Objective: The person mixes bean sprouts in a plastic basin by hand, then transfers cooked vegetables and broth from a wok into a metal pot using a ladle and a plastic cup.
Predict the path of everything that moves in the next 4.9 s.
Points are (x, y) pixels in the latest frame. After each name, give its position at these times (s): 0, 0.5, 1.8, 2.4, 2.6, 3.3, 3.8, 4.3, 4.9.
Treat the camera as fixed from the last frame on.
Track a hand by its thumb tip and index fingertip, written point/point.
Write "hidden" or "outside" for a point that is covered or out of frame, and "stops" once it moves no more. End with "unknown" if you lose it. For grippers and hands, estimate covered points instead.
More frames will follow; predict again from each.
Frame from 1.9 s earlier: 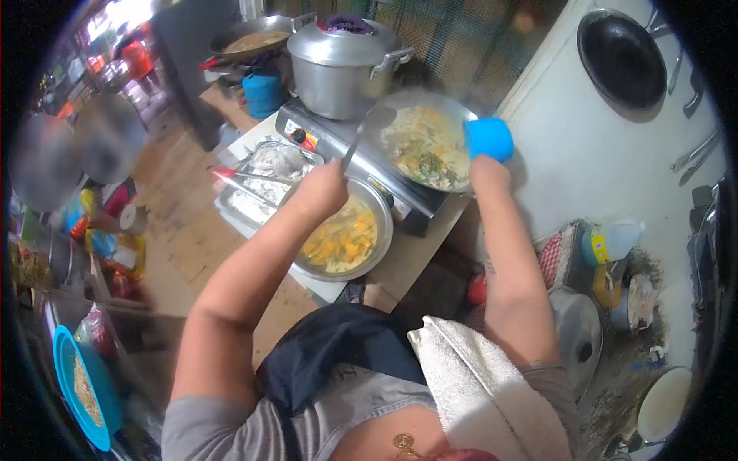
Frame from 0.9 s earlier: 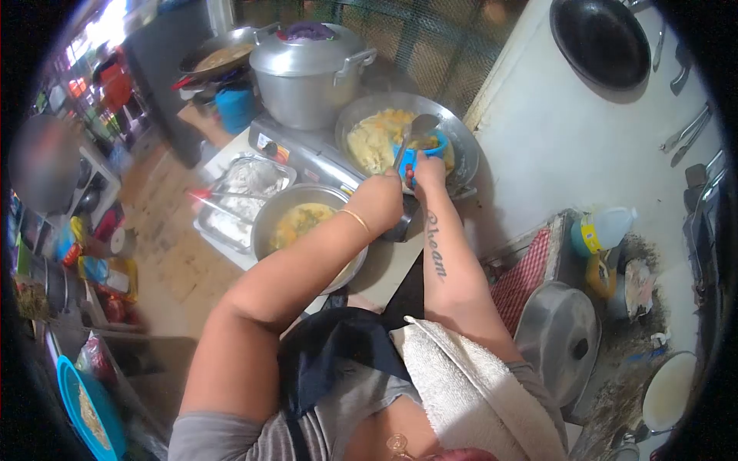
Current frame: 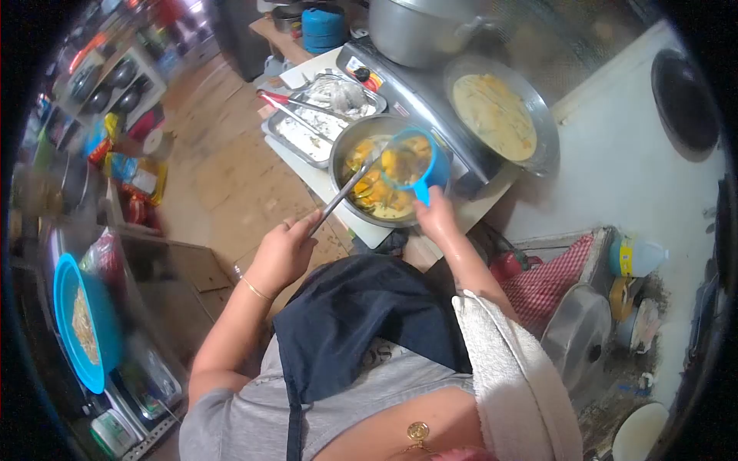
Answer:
blue plastic cup with handle: (415, 160) (414, 146) (401, 158) (567, 108) (572, 112) (537, 96) (524, 116) (535, 112) (433, 149)
long metal ladle: (355, 181) (308, 211) (345, 201) (471, 86) (482, 84) (474, 81) (507, 133) (538, 109) (385, 170)
left hand: (311, 242)/(319, 214) (270, 262)/(278, 238) (320, 238)/(324, 217) (463, 102)/(457, 94) (474, 104)/(469, 100) (459, 99)/(455, 98) (503, 171)/(498, 166) (504, 146)/(511, 124) (338, 221)/(351, 194)
right hand: (421, 198)/(428, 197) (428, 199)/(430, 192) (429, 215)/(430, 206) (562, 140)/(559, 141) (569, 142)/(564, 145) (541, 124)/(542, 124) (505, 124)/(506, 134) (537, 120)/(530, 123) (435, 188)/(440, 191)

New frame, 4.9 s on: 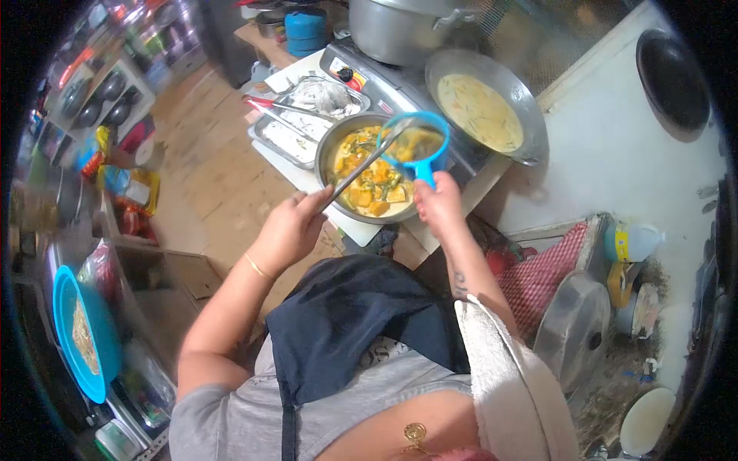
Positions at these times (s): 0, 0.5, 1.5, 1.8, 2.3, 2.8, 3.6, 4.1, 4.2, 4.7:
blue plastic cup with handle: (415, 143) (385, 144) (425, 135) (417, 126) (439, 114) (538, 96) (513, 113) (516, 108) (504, 105) (408, 157)
long metal ladle: (364, 165) (297, 199) (336, 205) (319, 189) (335, 176) (442, 87) (506, 111) (502, 95) (468, 94) (326, 178)
left hand: (321, 218)/(332, 191) (265, 257)/(269, 234) (294, 247)/(301, 228) (288, 239)/(292, 217) (309, 218)/(313, 207) (430, 111)/(426, 106) (500, 148)/(494, 142) (455, 125)/(466, 108) (416, 128)/(432, 106) (288, 229)/(294, 208)
right hand: (419, 181)/(424, 184) (403, 198)/(404, 189) (429, 196)/(436, 190) (430, 197)/(433, 188) (442, 174)/(446, 166) (538, 124)/(539, 125) (490, 117)/(490, 123) (521, 116)/(513, 121) (514, 119)/(508, 126) (407, 191)/(415, 189)

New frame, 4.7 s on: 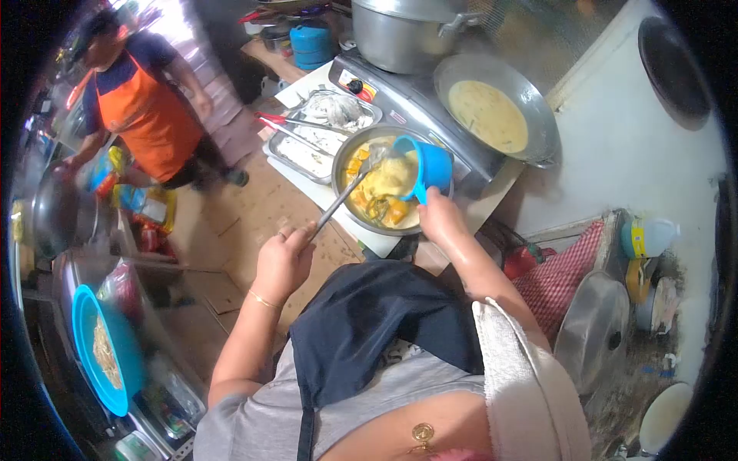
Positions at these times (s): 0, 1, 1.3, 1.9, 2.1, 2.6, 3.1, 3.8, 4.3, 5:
blue plastic cup with handle: (423, 168) (429, 147) (515, 79) (511, 77) (520, 91) (521, 114) (524, 121) (438, 151) (415, 143) (454, 144)
long metal ladle: (344, 196) (340, 200) (415, 102) (465, 71) (468, 87) (502, 134) (531, 109) (375, 181) (325, 211) (381, 185)
left hand: (309, 247)/(314, 226) (303, 244)/(305, 229) (374, 154)/(370, 144) (456, 80)/(448, 81) (452, 92)/(446, 96) (491, 170)/(486, 162) (500, 143)/(502, 133) (336, 236)/(340, 215) (291, 263)/(295, 246) (348, 223)/(356, 210)
right hand: (425, 203)/(432, 200) (454, 205)/(454, 196) (535, 128)/(537, 115) (531, 111)/(533, 106) (538, 124)/(535, 117) (505, 138)/(507, 140) (522, 124)/(520, 130) (437, 193)/(448, 190) (434, 204)/(435, 199) (454, 206)/(465, 200)

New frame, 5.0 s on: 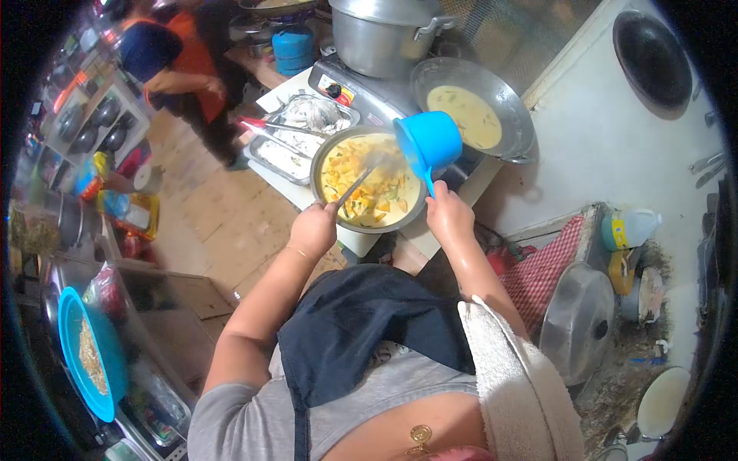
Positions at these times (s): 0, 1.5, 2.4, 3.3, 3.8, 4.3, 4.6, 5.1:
blue plastic cup with handle: (428, 141) (513, 76) (511, 116) (449, 113) (376, 163) (379, 169) (403, 179) (627, 370)
long metal ladle: (357, 182) (440, 89) (474, 118) (383, 137) (308, 211) (317, 215) (316, 213) (338, 189)
left hand: (325, 220)/(333, 207) (424, 96)/(420, 94) (471, 161)/(465, 158) (341, 188)/(347, 165) (282, 272)/(282, 253) (290, 260)/(293, 244) (292, 243)/(294, 227) (303, 232)/(303, 221)
right hand: (430, 201)/(440, 195) (513, 113)/(517, 110) (474, 131)/(474, 133) (445, 153)/(448, 153) (395, 215)/(398, 206) (404, 224)/(402, 214) (408, 231)/(406, 222) (614, 355)/(621, 359)

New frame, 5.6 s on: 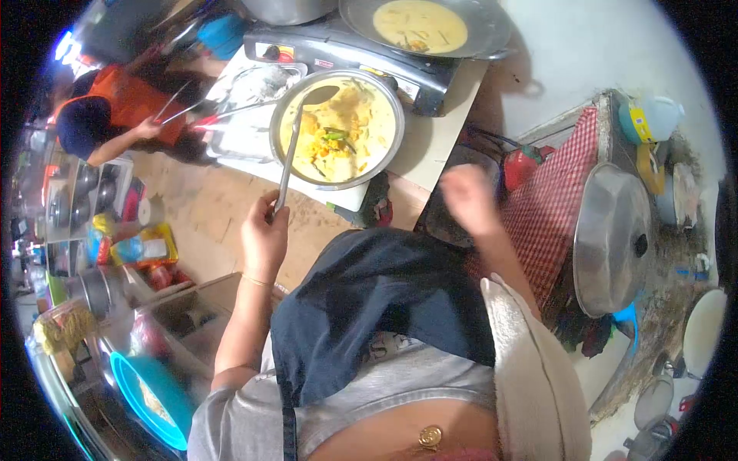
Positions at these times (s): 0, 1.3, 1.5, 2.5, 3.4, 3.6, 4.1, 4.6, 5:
long metal ladle: (292, 148) (307, 125) (303, 130) (246, 116) (349, 178) (339, 167) (405, 137) (352, 128) (392, 124)
large metal wok: (424, 21) (426, 16) (424, 12) (421, 29) (406, 103) (396, 104) (401, 92) (391, 101) (397, 102)
pink cloth pot holder: (384, 213) (519, 39) (505, 22) (505, 86) (539, 134) (537, 127) (549, 107) stops
left hand: (285, 210)/(278, 197) (305, 191)/(297, 180) (308, 197)/(299, 188) (280, 194)/(279, 191) (294, 201)/(295, 196) (289, 198)/(294, 193) (343, 176)/(350, 166) (317, 177)/(320, 163) (348, 172)/(356, 159)
right hand: (450, 184)/(452, 183) (523, 30)/(511, 28) (498, 10)/(489, 15) (508, 70)/(499, 68) (538, 120)/(535, 121) (534, 106)/(530, 107) (540, 86)/(536, 86) (537, 82)/(532, 84) (533, 80)/(527, 83)

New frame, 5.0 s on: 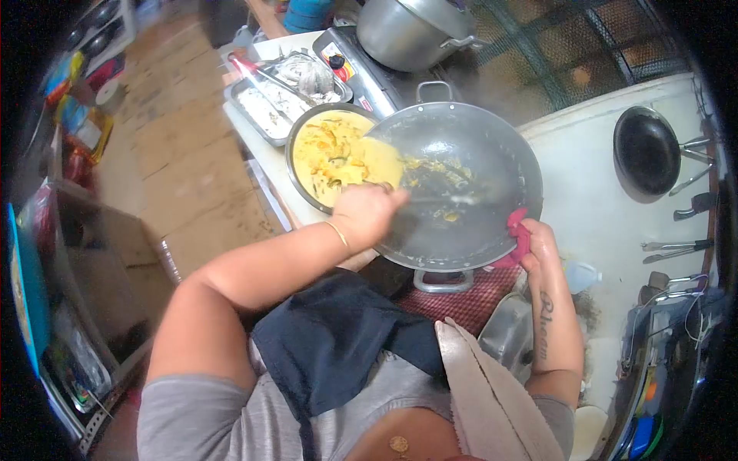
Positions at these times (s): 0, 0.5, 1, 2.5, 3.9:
long metal ladle: (438, 198) (411, 193) (371, 187) (355, 180) (379, 203)
large metal wok: (447, 187) (448, 190) (445, 187) (448, 195) (450, 233)
pink cloth pot holder: (517, 237) (519, 240) (522, 239) (522, 242) (497, 296)
left hand: (383, 208)/(393, 203) (369, 212)/(370, 205) (326, 209)/(332, 202) (305, 197)/(316, 192) (322, 212)/(330, 206)
right hand: (519, 220)/(514, 220) (522, 222)/(517, 220) (529, 217)/(519, 215) (526, 222)/(520, 222) (510, 281)/(506, 275)

